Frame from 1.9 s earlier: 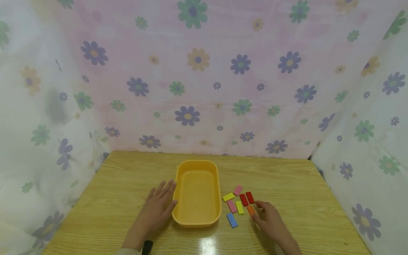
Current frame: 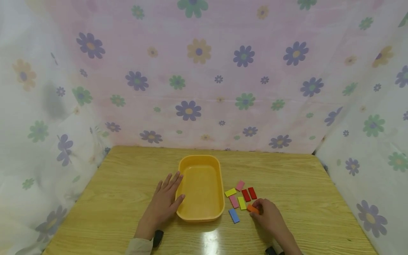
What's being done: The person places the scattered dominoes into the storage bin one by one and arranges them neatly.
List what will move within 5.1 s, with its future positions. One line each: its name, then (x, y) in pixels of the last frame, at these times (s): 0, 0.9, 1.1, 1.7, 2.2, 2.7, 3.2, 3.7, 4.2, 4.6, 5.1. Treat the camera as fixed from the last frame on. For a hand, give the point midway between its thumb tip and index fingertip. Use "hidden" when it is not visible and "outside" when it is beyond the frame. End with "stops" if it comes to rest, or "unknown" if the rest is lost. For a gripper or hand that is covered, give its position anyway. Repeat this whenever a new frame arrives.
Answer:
orange domino: (253, 209) (250, 209) (248, 208) (241, 203) (235, 203) (230, 202) (224, 200) (219, 197) (214, 192) (210, 183) (202, 170)
right hand: (248, 211) (245, 210) (241, 209) (235, 202) (232, 202) (228, 199) (223, 198) (219, 195) (214, 188) (210, 180) (202, 167)

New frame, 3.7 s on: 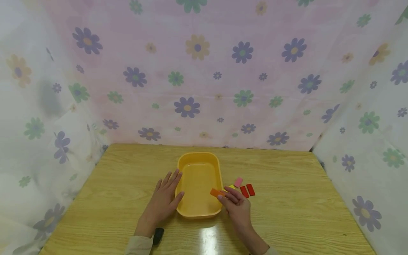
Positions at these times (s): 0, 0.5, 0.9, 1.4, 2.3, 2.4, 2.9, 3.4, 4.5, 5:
orange domino: (217, 193) (213, 188) (209, 180) (201, 167) (193, 164) (192, 168) (192, 171) stops
right hand: (217, 191) (213, 185) (209, 177) (201, 164) (189, 160) (189, 163) (191, 168) (192, 167) (246, 170) (249, 184)

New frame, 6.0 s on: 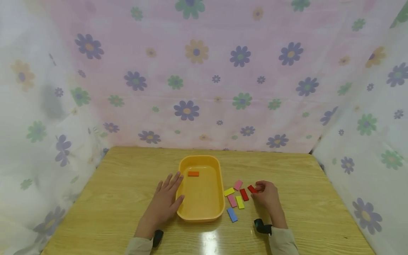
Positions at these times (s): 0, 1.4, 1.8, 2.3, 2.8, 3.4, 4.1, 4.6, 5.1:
red domino: (253, 189) (252, 188) (246, 193) (237, 195) (222, 190) (201, 173) (194, 176) stops
right hand: (250, 190) (248, 187) (243, 191) (237, 192) (222, 186) (200, 170) (191, 171) stops

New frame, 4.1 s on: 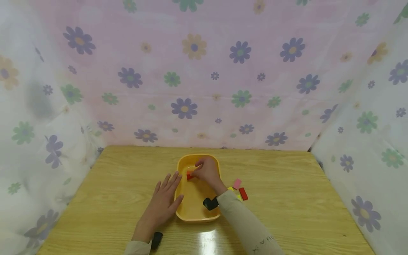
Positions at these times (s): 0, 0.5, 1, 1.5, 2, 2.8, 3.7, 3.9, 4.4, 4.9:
right hand: (189, 170) (191, 176) (190, 173) (190, 172) (190, 170) (218, 161) (236, 176) (238, 178) (240, 188) (241, 190)

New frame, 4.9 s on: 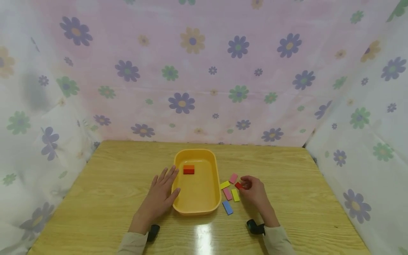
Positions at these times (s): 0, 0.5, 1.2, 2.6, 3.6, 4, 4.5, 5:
red domino: (240, 186) (240, 187) (241, 187) (224, 183) (200, 175) (194, 166) (190, 175) (189, 175)
right hand: (237, 185) (237, 189) (237, 190) (222, 185) (200, 170) (192, 160) (190, 166) (190, 169)

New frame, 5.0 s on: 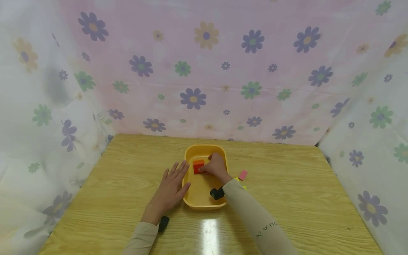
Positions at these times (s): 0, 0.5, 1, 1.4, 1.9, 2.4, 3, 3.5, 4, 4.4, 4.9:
right hand: (200, 165) (201, 164) (201, 164) (201, 164) (200, 164) (201, 162) (204, 156) (220, 153) (233, 161) (238, 168) (241, 178)

